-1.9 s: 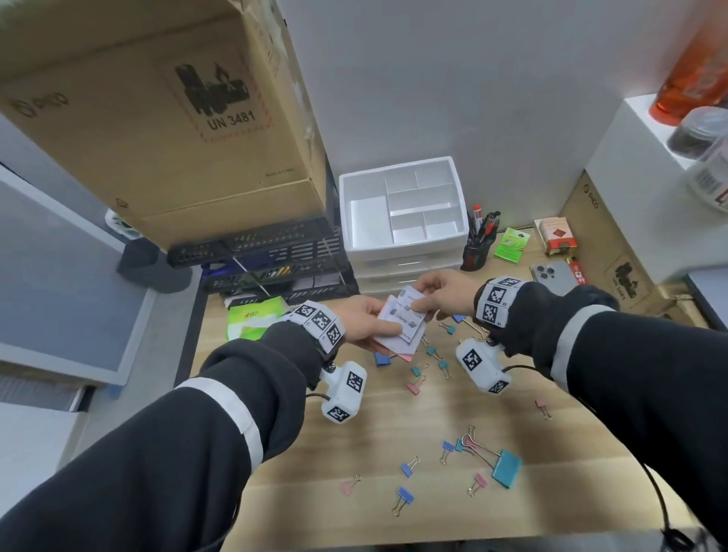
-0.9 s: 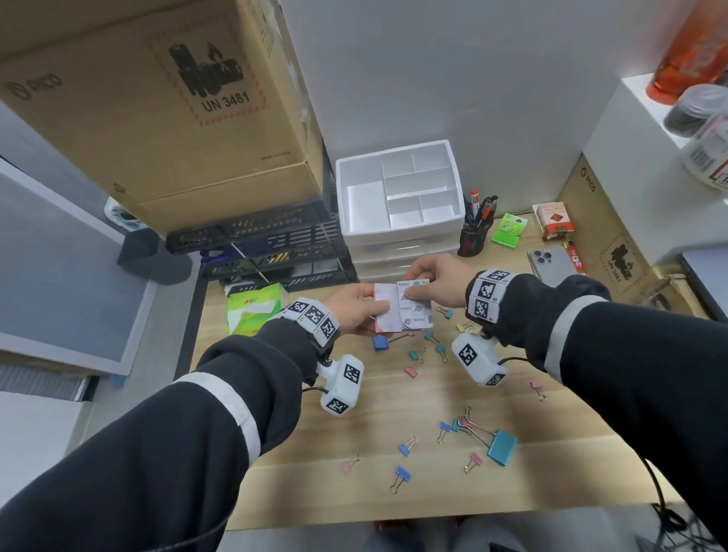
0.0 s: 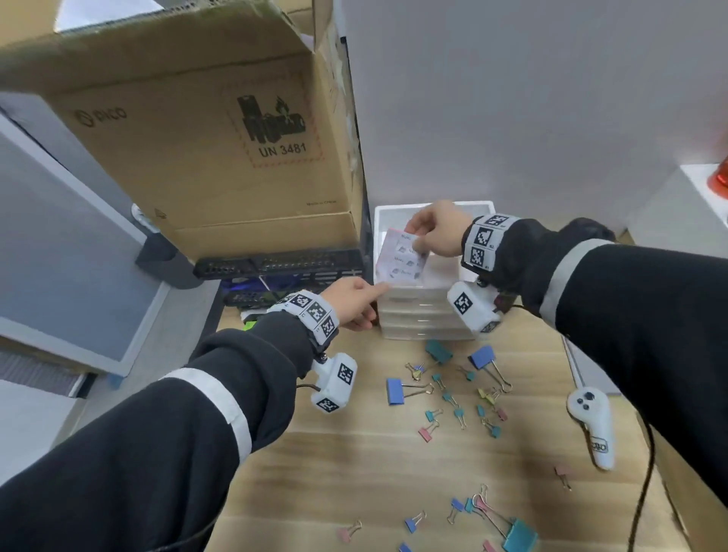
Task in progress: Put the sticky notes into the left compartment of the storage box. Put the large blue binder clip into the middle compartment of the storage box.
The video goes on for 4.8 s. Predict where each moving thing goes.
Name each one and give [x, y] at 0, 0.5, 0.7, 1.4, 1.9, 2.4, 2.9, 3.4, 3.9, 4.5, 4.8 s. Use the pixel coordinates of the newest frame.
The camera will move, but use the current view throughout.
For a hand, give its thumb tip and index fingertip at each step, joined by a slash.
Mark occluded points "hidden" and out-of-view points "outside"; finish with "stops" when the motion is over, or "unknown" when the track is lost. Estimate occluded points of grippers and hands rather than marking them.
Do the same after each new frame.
stack of white and pink sticky notes: [400, 257] [399, 238] [397, 242] [390, 247] [400, 243] stops
large teal binder clip: [520, 536] [520, 536] [520, 536] [520, 536] [520, 536] [520, 536] [520, 536] [535, 523] [552, 508] [553, 488] [555, 485]
large teal binder clip: [438, 352] [438, 352] [438, 352] [438, 352] [438, 352] [438, 352] [438, 352] [438, 352] [455, 350] [440, 364] [441, 376]
left hand: [387, 279]/[378, 298] [383, 279]/[379, 296] [382, 280]/[378, 300] [382, 282]/[378, 302] [372, 318]/[360, 327] [397, 374]/[383, 369] [409, 383]/[407, 353] [433, 375]/[441, 349] [438, 361]/[448, 345] [435, 385]/[437, 351] [432, 377]/[442, 361]
right hand: [418, 247]/[406, 237] [416, 223]/[404, 225] [415, 225]/[405, 225] [403, 258]/[411, 254] [404, 238]/[399, 229] [475, 327]/[473, 324] [488, 546]/[506, 506] [519, 514]/[511, 479] [536, 511]/[536, 493] [535, 474]/[535, 474] [530, 469]/[537, 469]

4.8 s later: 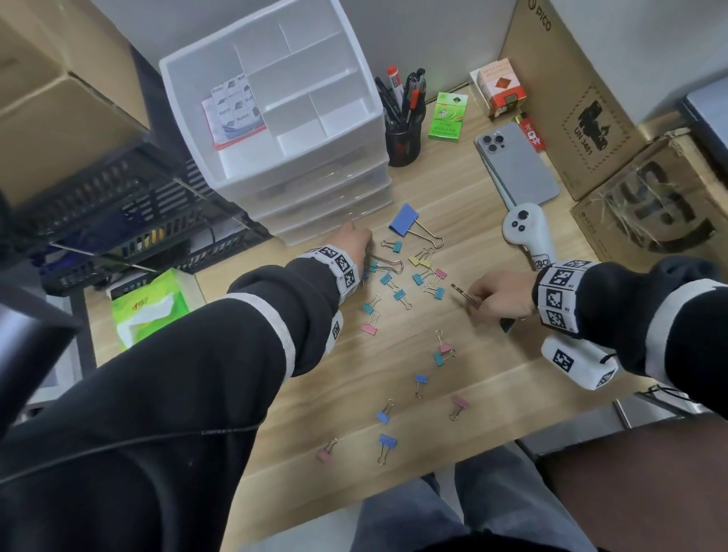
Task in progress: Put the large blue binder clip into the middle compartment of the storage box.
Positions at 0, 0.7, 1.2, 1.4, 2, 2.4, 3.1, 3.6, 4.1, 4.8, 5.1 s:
large teal binder clip: [506, 323] [382, 242] [303, 261] [287, 265] [282, 235] [272, 121] [272, 87] [279, 95] stops
large teal binder clip: [369, 261] [338, 262] [301, 263] [286, 267] [278, 235] [268, 120] [269, 87] [276, 92] stops
large blue binder clip: [404, 220] [404, 220] [404, 220] [404, 220] [404, 220] [404, 220] [404, 220] [404, 220] [403, 221] [390, 222] [351, 286]
medium blue binder clip: [321, 301] [321, 301] [321, 301] [321, 301] [321, 301] [321, 301] [321, 301] [321, 301] [323, 299] [309, 292] [329, 282]
left hand: [357, 267]/[363, 245] [372, 246]/[374, 245] [305, 251]/[313, 253] [288, 253]/[301, 257] [265, 224]/[289, 226] [236, 147]/[254, 174] [230, 171]/[216, 191] [243, 216]/[225, 236] [318, 301]/[304, 280] [312, 303]/[309, 287] [335, 272]/[323, 259]
right hand: [479, 319]/[486, 316] [382, 236]/[379, 223] [299, 254]/[300, 223] [287, 253]/[280, 233] [275, 191]/[266, 183] [256, 74]/[253, 56] [253, 67]/[254, 60] [266, 88]/[255, 32] [420, 218]/[418, 213] [406, 244]/[409, 231] [363, 264]/[359, 263]

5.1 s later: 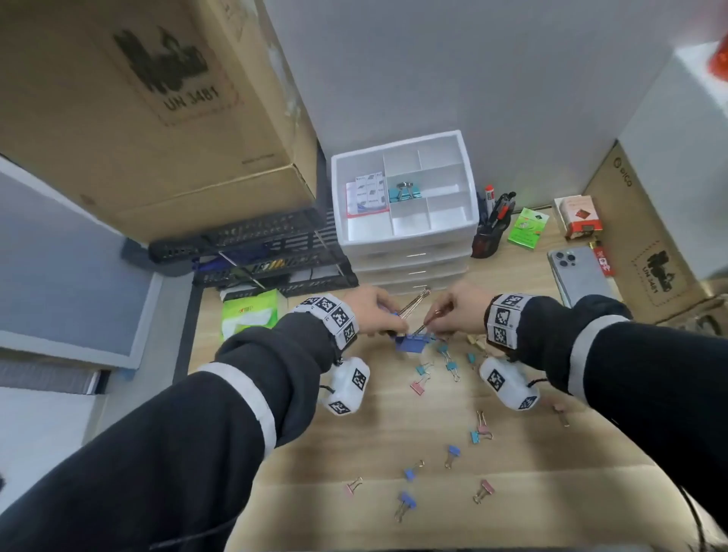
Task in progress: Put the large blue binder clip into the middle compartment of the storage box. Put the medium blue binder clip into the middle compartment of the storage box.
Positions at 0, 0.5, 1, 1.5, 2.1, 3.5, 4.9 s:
large blue binder clip: [414, 344] [400, 295] [401, 311] [407, 284] [442, 173] [440, 185] [440, 185]
medium blue binder clip: [399, 335] [394, 292] [394, 311] [398, 282] [435, 167] [439, 182] [439, 182]
left hand: [409, 328]/[400, 315] [406, 278]/[414, 298] [410, 308]/[405, 310] [413, 274]/[410, 280] [375, 216]/[348, 197] [386, 258]/[371, 262] [414, 364]/[420, 358]
right hand: [432, 328]/[429, 327] [422, 279]/[421, 280] [414, 277]/[420, 281] [406, 249]/[408, 253] [437, 145]/[440, 144] [481, 187]/[475, 177] [458, 377]/[457, 372]

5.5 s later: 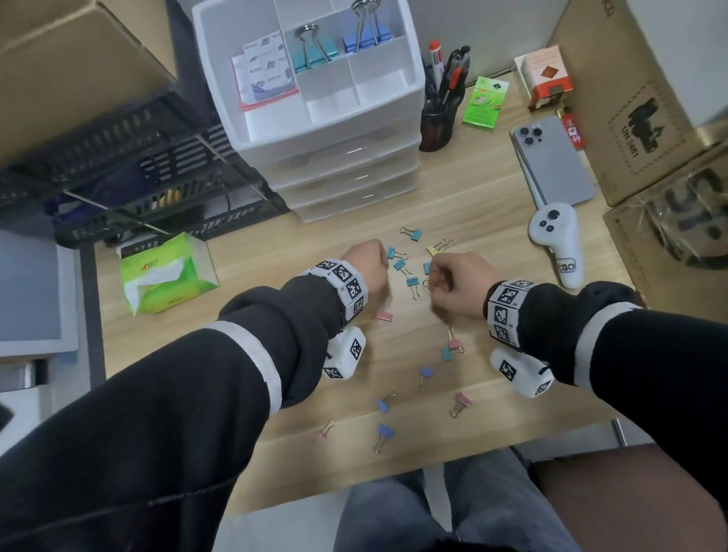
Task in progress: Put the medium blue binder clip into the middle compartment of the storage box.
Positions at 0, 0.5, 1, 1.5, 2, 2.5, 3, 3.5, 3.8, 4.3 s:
small teal binder clip: [446, 354] [446, 354] [446, 354] [446, 354] [446, 354] [446, 354] [450, 348] [453, 341] [456, 337] [455, 330]
left hand: [374, 260]/[380, 263] [394, 272]/[403, 267] [374, 284]/[377, 277] [376, 270]/[368, 289] [362, 290]/[383, 299] [373, 301]/[398, 305] [377, 300]/[395, 305] [341, 332]/[356, 319] [350, 291]/[336, 313] [366, 274]/[370, 284]
right hand: [440, 290]/[435, 285] [456, 276]/[452, 273] [429, 275]/[424, 268] [434, 270]/[428, 282] [403, 287]/[420, 272] [443, 282]/[441, 288] [442, 354]/[444, 338] [440, 360]/[439, 339] [448, 366]/[452, 333] [449, 341]/[461, 330]

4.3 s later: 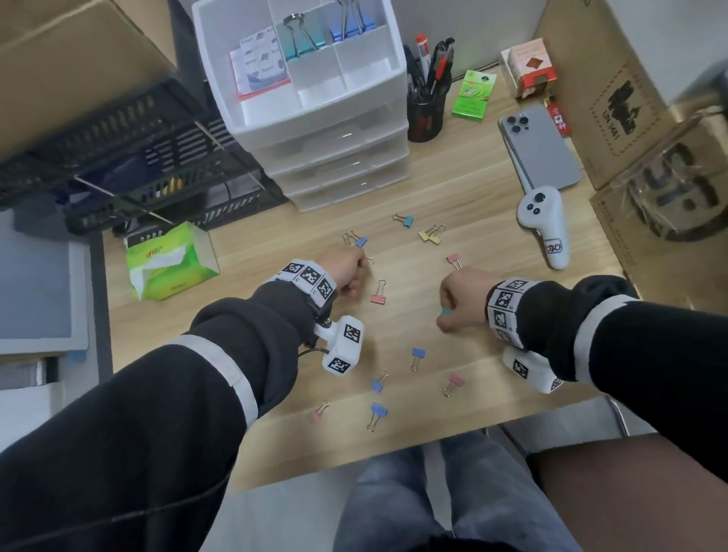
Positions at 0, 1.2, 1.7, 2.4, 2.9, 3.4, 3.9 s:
small teal binder clip: [408, 221] hidden [385, 247] [349, 242] [319, 237] [269, 296] hidden
small teal binder clip: [446, 312] hidden [489, 265] [495, 267] hidden hidden hidden
left hand: [359, 258]/[362, 266] [381, 249]/[396, 226] [372, 253]/[389, 238] [397, 230]/[393, 240] [313, 233]/[311, 243] [265, 291]/[272, 297] [340, 225]/[344, 237]
right hand: [440, 321]/[452, 311] [465, 234]/[480, 243] [469, 243]/[483, 254] [474, 242]/[490, 255] [388, 244]/[394, 249] [375, 263]/[384, 253] [362, 255]/[359, 257]

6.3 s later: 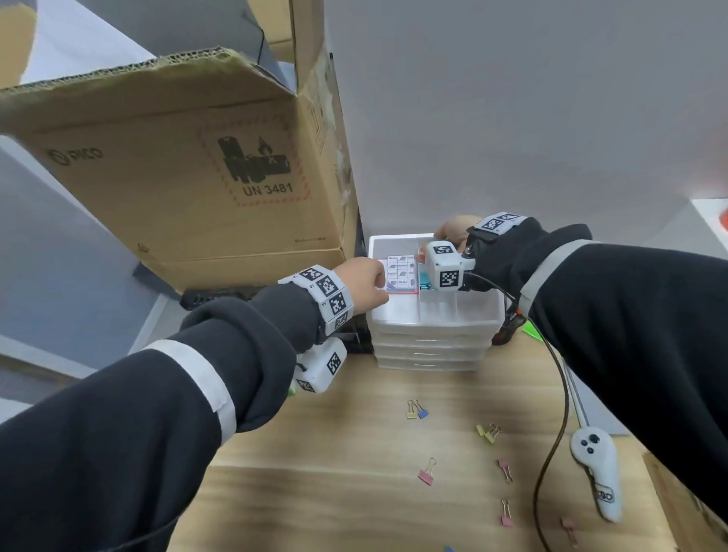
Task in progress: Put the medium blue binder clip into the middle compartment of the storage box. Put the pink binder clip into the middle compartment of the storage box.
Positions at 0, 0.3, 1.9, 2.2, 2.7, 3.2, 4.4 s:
left hand: [382, 289]/[380, 286] [383, 288]/[380, 286] [444, 482]/[431, 457] [428, 474]/[428, 468] [394, 456]/[387, 468] [350, 523]/[334, 515] outside

